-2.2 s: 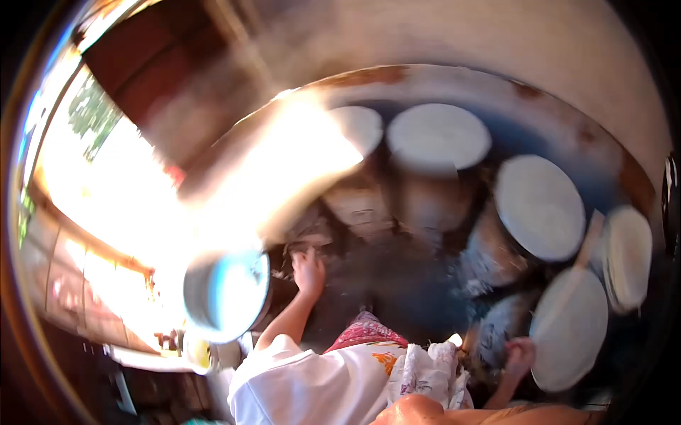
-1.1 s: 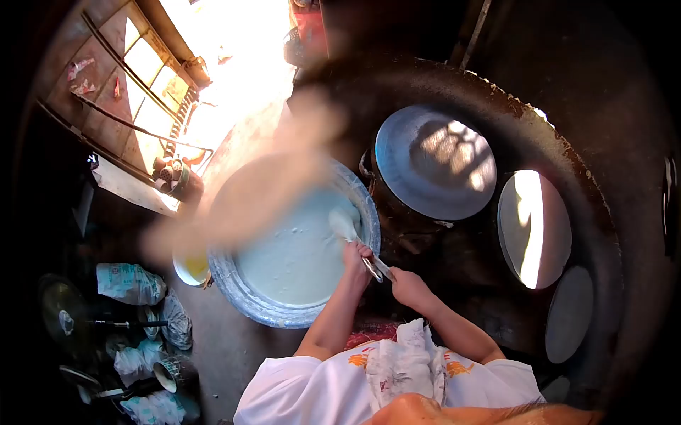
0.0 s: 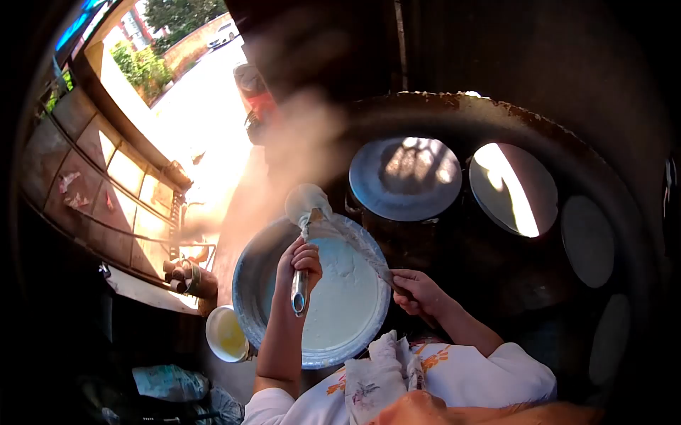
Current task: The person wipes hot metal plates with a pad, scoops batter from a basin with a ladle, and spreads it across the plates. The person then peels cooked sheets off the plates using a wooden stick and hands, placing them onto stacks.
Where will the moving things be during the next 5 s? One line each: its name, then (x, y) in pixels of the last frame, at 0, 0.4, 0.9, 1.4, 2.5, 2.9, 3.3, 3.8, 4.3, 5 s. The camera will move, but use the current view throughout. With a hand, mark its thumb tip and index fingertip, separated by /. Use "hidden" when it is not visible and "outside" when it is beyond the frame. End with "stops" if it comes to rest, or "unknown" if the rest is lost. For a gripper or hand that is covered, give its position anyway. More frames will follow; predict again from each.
metal ladle: (303, 242) (446, 158) (463, 167) (419, 156) (390, 168) (415, 168) (415, 165) (403, 163) (399, 171) (429, 155)
flat wooden stick: (375, 261) (441, 229) (468, 205) (449, 175) (421, 156) (446, 149) (430, 163) (423, 140) (413, 171) (457, 195)
left hand: (301, 239)/(297, 253) (421, 152)/(416, 166) (454, 172)/(448, 162) (414, 162)/(411, 148) (372, 165)/(372, 177) (389, 170)/(391, 160) (393, 166)/(384, 156) (392, 171)/(374, 164) (390, 184)/(370, 175) (400, 160)/(406, 178)
right hand: (402, 276)/(388, 277) (457, 268)/(459, 257) (464, 228)/(467, 218) (449, 206)/(449, 194) (434, 182)/(430, 172) (461, 168)/(453, 161) (451, 167)/(443, 162) (439, 155)/(430, 150) (452, 169)/(441, 167) (484, 206)/(475, 199)

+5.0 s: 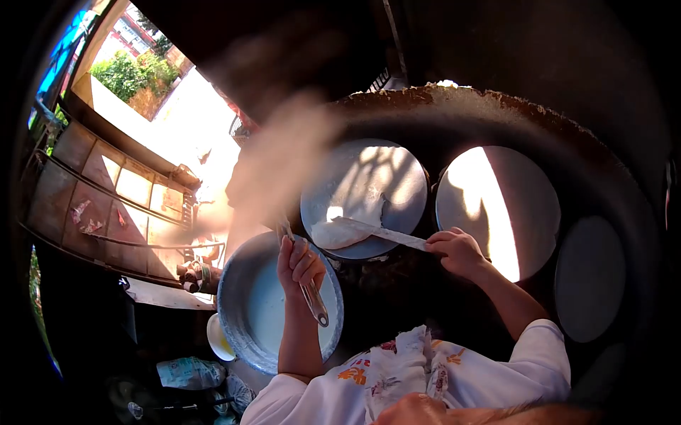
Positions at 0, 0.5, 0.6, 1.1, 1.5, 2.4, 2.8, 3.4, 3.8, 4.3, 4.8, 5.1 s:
metal ladle: (292, 244) (195, 322) (197, 319) (231, 311) (320, 275) (347, 235) (343, 281) (302, 320) (342, 328) hidden hidden hidden
flat wooden stick: (399, 238) (328, 275) (346, 277) (377, 270) (407, 238) (415, 246) (383, 246) (365, 303) (456, 246) (472, 226) (593, 211) (611, 204)
thin round cooked sheet: (498, 214) (498, 214) (498, 214) (498, 214) (498, 214) (498, 214) (498, 214) (498, 214) (498, 214) (503, 214) (489, 210) (533, 205)
left hand: (282, 233)/(287, 256) (222, 306)/(215, 300) (224, 308)/(216, 292) (253, 299)/(245, 270) (333, 263)/(324, 234) (351, 219)/(346, 221) (337, 259)/(332, 277) (304, 305)/(309, 309) (438, 285)/(439, 268) (481, 200)/(485, 196) (464, 169)/(445, 148) (541, 182)/(543, 149)
right hand: (436, 251)/(423, 244) (326, 291)/(332, 283) (340, 288)/(347, 277) (381, 291)/(385, 279) (418, 269)/(417, 257) (420, 282)/(418, 273) (399, 276)/(403, 260) (392, 327)/(399, 313) (485, 267)/(486, 263) (505, 253)/(513, 249) (578, 272)/(579, 270) (592, 260)/(594, 260)

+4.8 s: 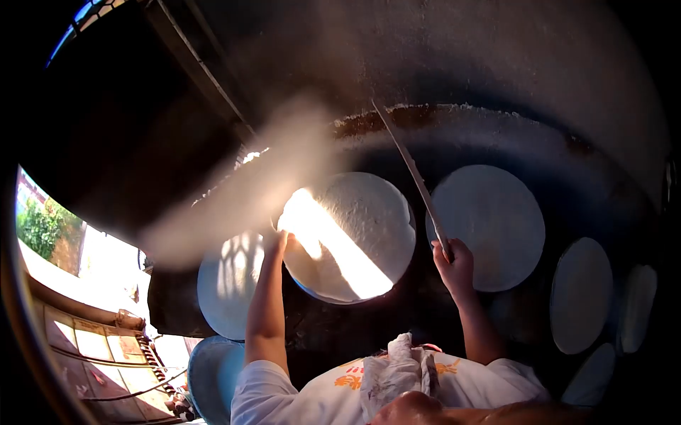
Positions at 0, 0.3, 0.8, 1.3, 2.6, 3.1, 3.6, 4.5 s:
flat wooden stick: (418, 183) (446, 157) (451, 126) (601, 306) hidden hidden hidden (613, 332)
thin round cooked sheet: (347, 236) (356, 218) (405, 275) (527, 322) (592, 378) (611, 384) hidden (637, 294)
left hand: (286, 224)/(267, 214) (311, 212)/(293, 184) (346, 319)/(347, 302) (585, 293)/(602, 275) (626, 350)/(627, 348) unknown
right hand: (438, 248)/(438, 245) (455, 222)/(458, 220) (464, 205)/(463, 195) (574, 353)/(578, 356) unknown

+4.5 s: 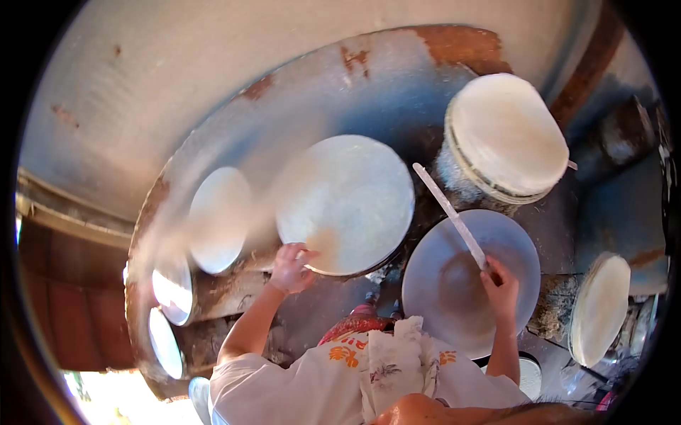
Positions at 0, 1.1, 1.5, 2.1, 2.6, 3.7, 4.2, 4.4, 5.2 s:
metal ladle: hidden hidden (234, 415) (225, 397) (188, 414) (170, 410) outside outside (519, 311)
flat wooden stick: (458, 223) (350, 210) (225, 322) (208, 395) (199, 407) (200, 401) outside (471, 411) (512, 350)
left hand: (308, 263)/(315, 248) (214, 364)/(216, 364) (231, 409)/(233, 409) (223, 396)/(225, 395) (188, 413)/(189, 416) (172, 409)/(169, 412) outside outside (514, 321)/(530, 306)
right hand: (484, 273)/(493, 254) (359, 239)/(365, 227) (249, 355)/(247, 343) (213, 396)/(215, 393) (203, 409)/(204, 408) (221, 418)/(219, 412) outside (436, 422)/(450, 415) (467, 366)/(480, 363)

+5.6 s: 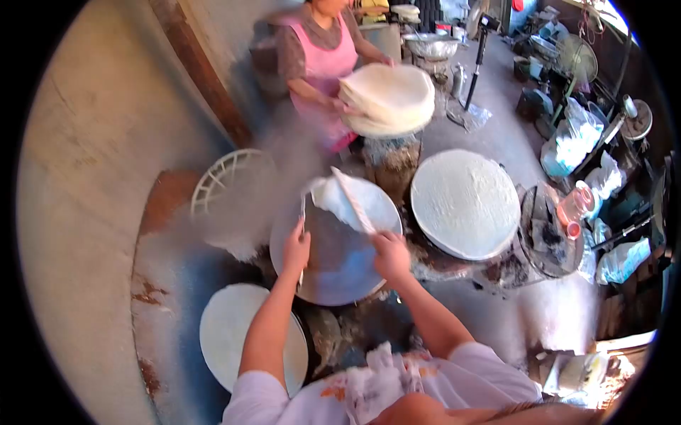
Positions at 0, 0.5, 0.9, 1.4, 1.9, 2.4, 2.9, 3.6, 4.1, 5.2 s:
metal ladle: (302, 223) (279, 247) (285, 276) (303, 287) (333, 298) (360, 290) (346, 315) (295, 394) (300, 378) (361, 284)
flat wooden stick: (360, 212) (362, 222) (360, 209) (352, 216) (357, 215) (337, 224) (371, 209) (351, 317) (386, 291) (411, 263)
left hand: (307, 237)/(301, 220) (283, 260)/(276, 241) (292, 278)/(280, 261) (321, 292)/(299, 283) (361, 316)/(338, 307) (387, 315)/(362, 306) (371, 321)/(346, 318) (290, 394)/(304, 404) (321, 390)/(296, 368) (363, 278)/(365, 289)
right hand: (386, 251)/(379, 240) (382, 259)/(374, 248) (388, 238)/(378, 230) (382, 205)/(371, 206) (376, 199)/(367, 198) (359, 206)/(350, 208) (399, 203)/(389, 205) (361, 330)/(358, 320) (411, 317)/(405, 307) (439, 287)/(433, 284)

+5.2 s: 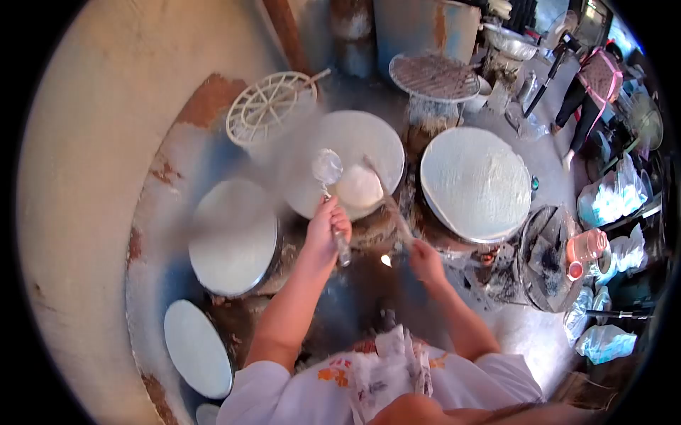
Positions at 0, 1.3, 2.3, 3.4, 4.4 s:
metal ladle: (331, 202) outside outside outside outside
flat wooden stick: (394, 212) (240, 411) (212, 424) outside outside
left hand: (335, 197)/(333, 207) outside outside outside outside
right hand: (410, 246)/(407, 242) (259, 416)/(247, 412) (231, 421)/(228, 420) (207, 410)/(206, 416) outside

